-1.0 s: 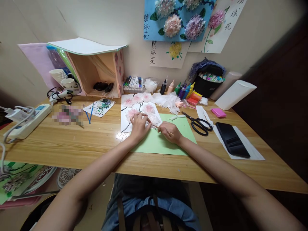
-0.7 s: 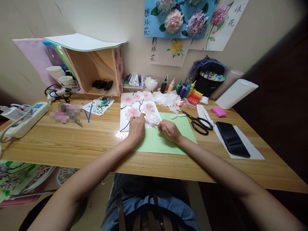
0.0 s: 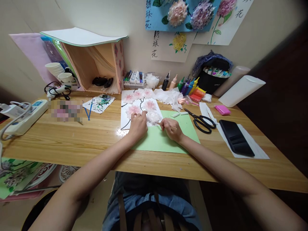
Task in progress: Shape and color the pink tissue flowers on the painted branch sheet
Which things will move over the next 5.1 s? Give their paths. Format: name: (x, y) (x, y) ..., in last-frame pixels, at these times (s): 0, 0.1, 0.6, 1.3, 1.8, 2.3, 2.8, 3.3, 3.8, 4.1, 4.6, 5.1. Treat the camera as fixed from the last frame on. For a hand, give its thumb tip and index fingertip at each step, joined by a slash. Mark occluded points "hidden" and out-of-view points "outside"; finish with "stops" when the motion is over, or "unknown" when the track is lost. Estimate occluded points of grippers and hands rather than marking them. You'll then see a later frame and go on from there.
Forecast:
wooden sculpting stick: (165, 126) (164, 125) (165, 127) (166, 125) (167, 123) (184, 116) (177, 120) (174, 120) (175, 120) (174, 122) (170, 127) (170, 130)
small white tissue strip: (176, 115) (176, 115) (176, 115) (176, 115) (176, 115) (177, 114) (162, 121) (160, 121) (160, 122) (160, 122) (157, 127) (158, 130)
left hand: (142, 120)/(147, 113) (143, 120)/(147, 113) (143, 120)/(147, 114) (144, 119)/(147, 114) (144, 119)/(147, 114) (142, 117)/(146, 113) (162, 123)/(159, 124) (158, 120)/(156, 124) (157, 119)/(155, 123) (160, 122)/(157, 124) (156, 123)/(154, 123) (157, 131)/(155, 131)
right hand: (165, 120)/(164, 131) (164, 119)/(163, 129) (164, 122)/(163, 132) (165, 119)/(164, 130) (167, 117)/(164, 129) (177, 115)/(179, 114) (163, 121)/(170, 120) (163, 122)/(169, 120) (163, 122)/(170, 119) (161, 125)/(168, 121) (160, 132)/(165, 128) (159, 131)/(164, 131)

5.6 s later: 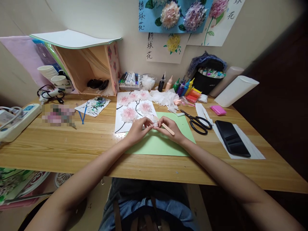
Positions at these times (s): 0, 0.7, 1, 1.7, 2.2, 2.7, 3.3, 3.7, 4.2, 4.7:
wooden sculpting stick: (167, 128) (166, 126) (166, 128) (164, 126) (164, 127) (166, 127) (164, 126) (164, 125) (180, 113) (165, 127)
left hand: (154, 126)/(152, 125) (153, 129)/(152, 128) (152, 128)/(152, 128) (140, 121)/(143, 117) stops
right hand: (154, 128)/(160, 127) (157, 122)/(160, 124) (164, 123)/(164, 134) (160, 117)/(161, 130) (161, 121)/(161, 133) (163, 119)/(164, 133) (161, 119)/(162, 133) (161, 118)/(161, 131) (174, 110)/(176, 110) (158, 125)/(158, 125)

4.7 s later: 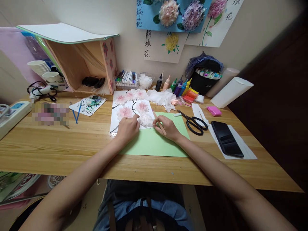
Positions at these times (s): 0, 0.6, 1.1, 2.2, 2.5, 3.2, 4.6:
wooden sculpting stick: (162, 128) (161, 126) (162, 125) (167, 126) (162, 128) (161, 129) (182, 113)
small white tissue strip: (178, 115) (178, 115) (178, 115) (178, 115) (178, 115) (178, 115) (171, 112)
right hand: (154, 126)/(155, 125) (159, 121)/(159, 131) (161, 120)/(161, 131) (164, 119)/(164, 132) (157, 122)/(159, 133) (157, 124)/(159, 133) (171, 113)/(175, 114)

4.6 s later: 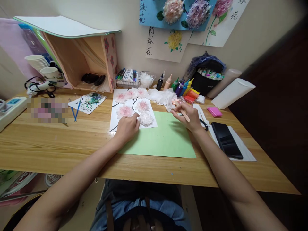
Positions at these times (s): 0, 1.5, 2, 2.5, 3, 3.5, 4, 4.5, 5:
wooden sculpting stick: (183, 113) (161, 135) (158, 135) (162, 126) (160, 130) (163, 127) (159, 130) (160, 132) (168, 127)
small white tissue strip: (173, 112) (145, 126) hidden hidden hidden hidden hidden hidden hidden
left hand: (137, 120)/(138, 116) (144, 124)/(144, 126) (139, 118)/(141, 120) (135, 118)/(137, 118) (135, 121)/(138, 118) stops
right hand: (172, 113)/(177, 114) (158, 134)/(156, 141) (151, 132)/(155, 138) (161, 118)/(157, 130) (155, 124)/(157, 135) (163, 117)/(159, 132) (155, 125)/(156, 135) (156, 127)/(157, 136) (165, 121)/(165, 133)

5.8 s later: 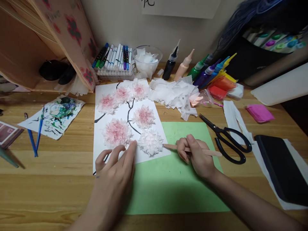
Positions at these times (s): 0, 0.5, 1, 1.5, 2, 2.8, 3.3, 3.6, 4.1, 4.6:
wooden sculpting stick: (193, 150) (181, 133) (184, 126) (188, 107) (192, 99) (204, 103) (195, 125) (174, 131) (167, 132) (170, 136)
pile of white tissue pieces: (174, 94) (174, 94) (174, 94) (174, 94) (169, 94) (176, 93) (165, 93) stops
right hand: (188, 133)/(185, 158) (179, 122)/(176, 144) (183, 114)/(180, 134) (179, 108)/(181, 106) (181, 95)/(182, 96) (196, 103)/(197, 103) (181, 115)/(180, 138) (162, 123)/(167, 141) (153, 125)/(162, 141) (153, 128)/(163, 145)

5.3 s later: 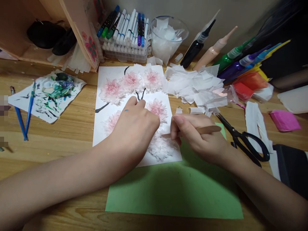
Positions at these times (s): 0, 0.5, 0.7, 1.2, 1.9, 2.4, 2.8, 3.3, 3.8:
wooden sculpting stick: (192, 132) (212, 139) (200, 137) (194, 131) (192, 133) (199, 133) (226, 135) (232, 150) (228, 163)
left hand: (144, 127)/(144, 139) (147, 127)/(143, 139) (147, 125)/(143, 138) (150, 126)/(143, 138) (152, 127)/(145, 136) (154, 126)/(144, 138) (147, 124)/(145, 135) (173, 167)/(182, 149) (158, 156)/(165, 141)
right hand: (172, 119)/(178, 143) (189, 118)/(186, 147) (180, 120)/(179, 144) (173, 117)/(177, 142) (169, 120)/(174, 144) (175, 118)/(180, 145) (204, 112)/(193, 145) (239, 135)/(217, 154) (230, 152)/(210, 170)

